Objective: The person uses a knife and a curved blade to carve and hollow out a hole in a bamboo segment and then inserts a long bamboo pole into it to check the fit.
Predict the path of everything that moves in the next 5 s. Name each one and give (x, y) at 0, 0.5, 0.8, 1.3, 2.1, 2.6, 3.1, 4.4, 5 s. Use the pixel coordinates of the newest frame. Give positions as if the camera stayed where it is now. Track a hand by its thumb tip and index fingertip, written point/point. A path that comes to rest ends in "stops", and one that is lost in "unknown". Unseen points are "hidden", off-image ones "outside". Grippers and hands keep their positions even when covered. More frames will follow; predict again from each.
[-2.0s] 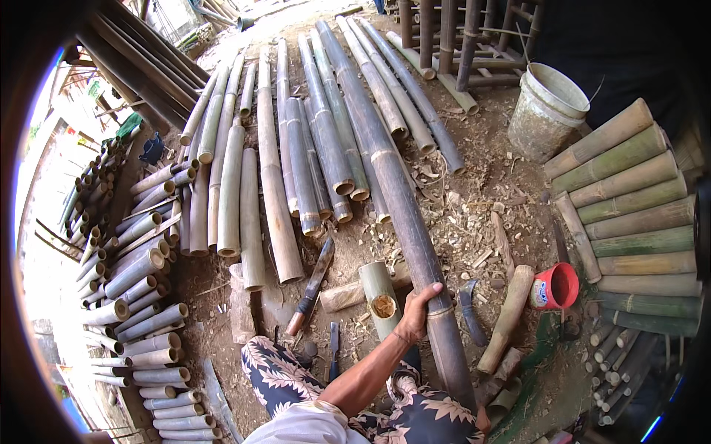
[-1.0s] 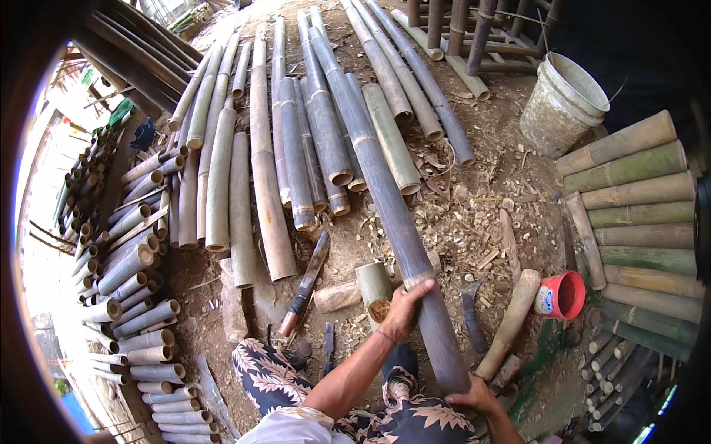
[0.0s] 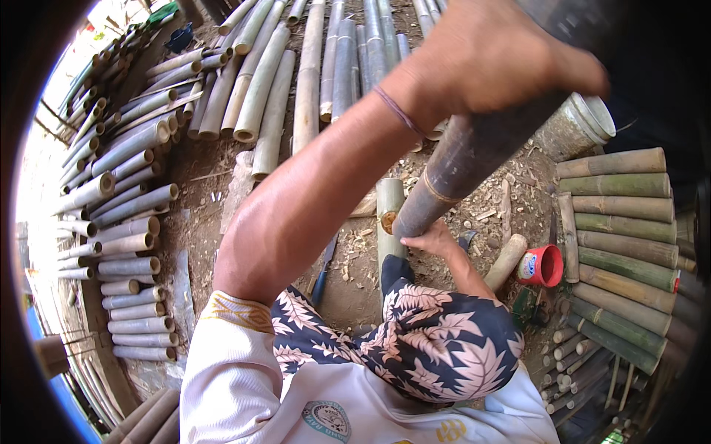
long dark bamboo pole: (505, 124) (630, 169) (596, 180) (544, 195) (576, 86) (438, 112) (420, 83) (417, 130) (417, 130)
curved blade knife with dark handle: (465, 241) (465, 241) (465, 241) (465, 241) (465, 241) (465, 241) (465, 241) (490, 242) (420, 237)
left hand: (630, 87)/(600, 43) (573, 236)/(575, 138) (523, 240)/(538, 145) (459, 245)/(466, 188) (591, 162)/(571, 119) (461, 194)/(453, 197) (394, 208)/(372, 204) (399, 266)/(377, 243) (417, 237)/(429, 241)
right hand: (404, 245)/(404, 218) (439, 226)/(447, 198) (552, 240)/(565, 190) (618, 219)/(610, 146) (485, 296)/(528, 251) (436, 342)/(466, 328) (417, 185)/(435, 177) (487, 254)/(489, 251) (442, 242)/(433, 237)

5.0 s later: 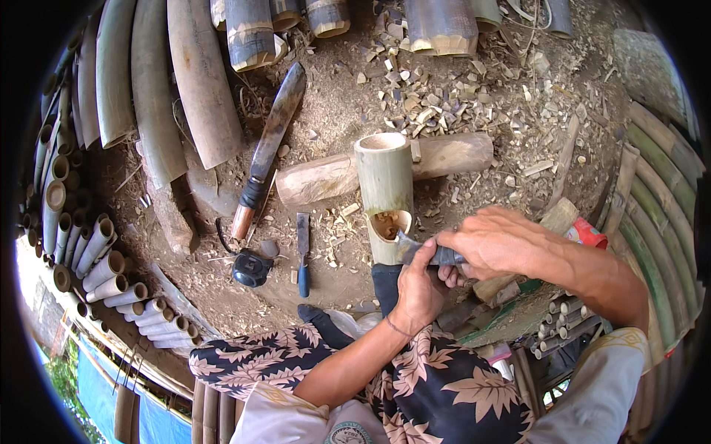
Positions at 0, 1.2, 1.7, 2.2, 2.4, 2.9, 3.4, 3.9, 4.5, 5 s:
curved blade knife with dark handle: (433, 254) (430, 264) (428, 265) (391, 267) (385, 266) (419, 237) (415, 234) (359, 262) (409, 233) (350, 274)
left hand: (429, 240)/(447, 247) (433, 248)/(456, 245) (428, 247)/(451, 250) (397, 255)/(389, 278) (389, 252)/(373, 270) (429, 224)/(445, 235) (402, 247)/(427, 246) (343, 295)/(333, 274) (392, 232)/(372, 235) (318, 289)/(321, 271)
right hand: (467, 267)/(455, 247) (461, 277)/(454, 258) (455, 283)/(451, 259) (397, 297)/(400, 271) (378, 292)/(386, 266) (445, 246)/(447, 228) (427, 240)/(433, 229) (356, 250)/(351, 266) (414, 218)/(392, 215) (363, 261)/(354, 268)

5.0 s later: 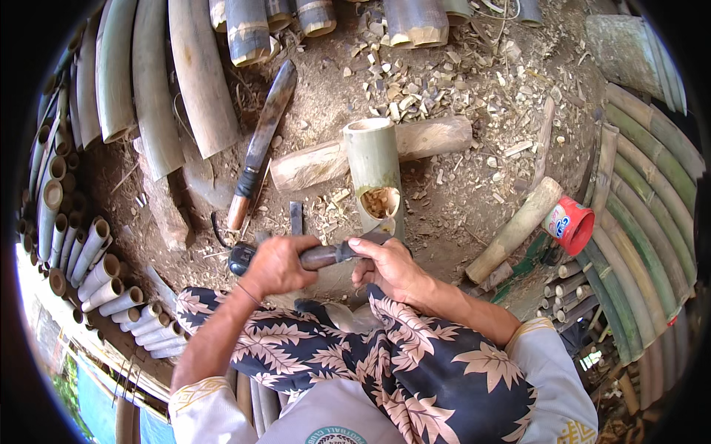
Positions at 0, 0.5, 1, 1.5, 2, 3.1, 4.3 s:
curved blade knife with dark handle: (344, 251) (397, 242) (364, 254) (367, 253) (398, 249) (360, 250) (393, 242)
left hand: (314, 271)/(317, 253) (400, 279)/(389, 268) (326, 283)/(330, 262) (330, 284)/(334, 262) (393, 288)/(383, 251) (349, 271)/(340, 267) (390, 278)/(380, 264)
right hand: (356, 238)/(348, 248) (388, 225)/(389, 240) (370, 242)/(357, 245) (371, 243)/(360, 248) (389, 238)/(389, 244) (366, 238)/(361, 247) (388, 230)/(388, 239)

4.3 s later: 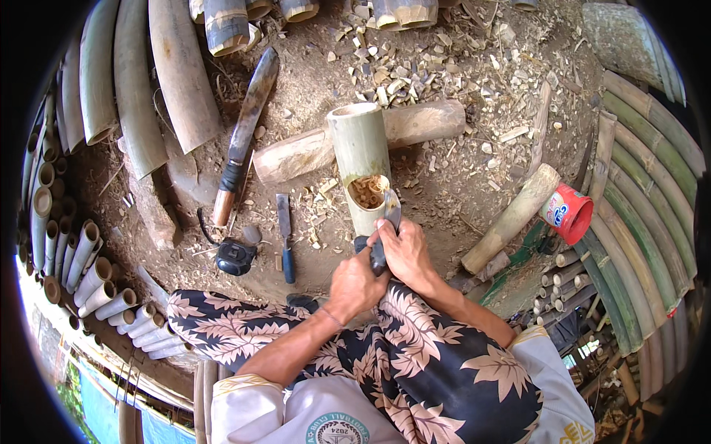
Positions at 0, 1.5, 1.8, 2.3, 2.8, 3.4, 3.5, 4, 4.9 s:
curved blade knife with dark handle: (384, 233) (380, 237) (378, 244) (392, 235) (371, 242) (415, 176) (412, 158) (449, 212) (434, 186)
left hand: (382, 271)/(372, 257) (379, 221)/(379, 252) (373, 215)/(359, 238) (390, 217)/(404, 236) (365, 215)/(353, 234) (370, 186)/(388, 190) (359, 177)/(381, 179) (453, 284)/(435, 247) (380, 216)/(346, 183)
right hand: (379, 221)/(378, 230) (384, 255)/(384, 240) (370, 258)/(372, 225) (415, 259)/(404, 236) (363, 260)/(366, 229) (407, 208)/(403, 188) (393, 195)/(394, 183) (451, 202)/(426, 216) (404, 192)/(412, 178)

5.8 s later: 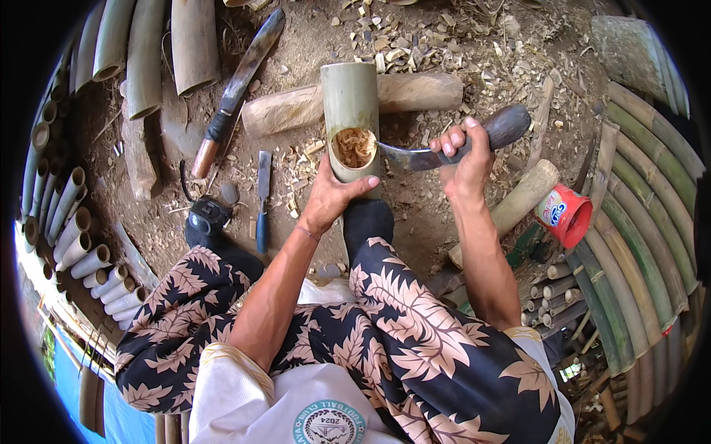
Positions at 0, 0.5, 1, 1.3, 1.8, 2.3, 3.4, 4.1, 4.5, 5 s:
curved blade knife with dark handle: (455, 147) (384, 229) (393, 221) (400, 213) (375, 234) (372, 217) (387, 106) (363, 212) (372, 214) (439, 142)
left hand: (376, 180)/(350, 147) (368, 182)/(353, 149) (385, 173)/(360, 150) (389, 166)/(346, 150) (362, 183)/(345, 150) (358, 168)/(351, 151) (362, 144)/(352, 154) (353, 170)/(349, 150) (321, 156)/(320, 151) (379, 177)/(343, 145)
right hand: (469, 124)/(465, 129) (370, 266)/(365, 254) (378, 253)/(375, 245) (388, 239)/(384, 233) (372, 267)/(363, 255) (365, 252)/(360, 244) (359, 90)/(373, 94) (357, 245)/(356, 238) (353, 234)/(354, 225) (427, 128)/(435, 114)

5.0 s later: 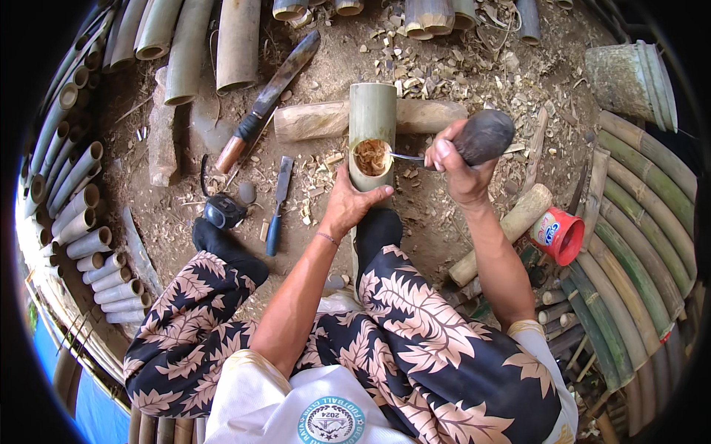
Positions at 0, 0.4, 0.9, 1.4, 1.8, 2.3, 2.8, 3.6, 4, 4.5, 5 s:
curved blade knife with dark handle: (450, 153) (448, 155) (461, 156) (436, 196) (404, 217) (355, 223) (380, 225) (379, 153) (427, 181) (388, 213) (369, 213)
left hand: (392, 189)/(360, 160) (395, 191)/(362, 166) (392, 192)/(361, 167) (412, 246)/(398, 175) (354, 255)/(365, 212) (316, 262)/(322, 231) (373, 272)/(362, 236) (352, 138)/(339, 137) (421, 257)/(387, 216) (388, 202)/(405, 214) (368, 194)/(354, 217)
right hand: (441, 141)/(447, 131) (435, 150)/(443, 141) (462, 135)/(465, 136) (416, 207)/(411, 190) (409, 205)/(388, 201) (358, 210)/(347, 224) (375, 208)/(378, 227) (393, 151)/(365, 145) (432, 216)/(418, 180) (409, 236)/(409, 213) (359, 235)/(372, 213)

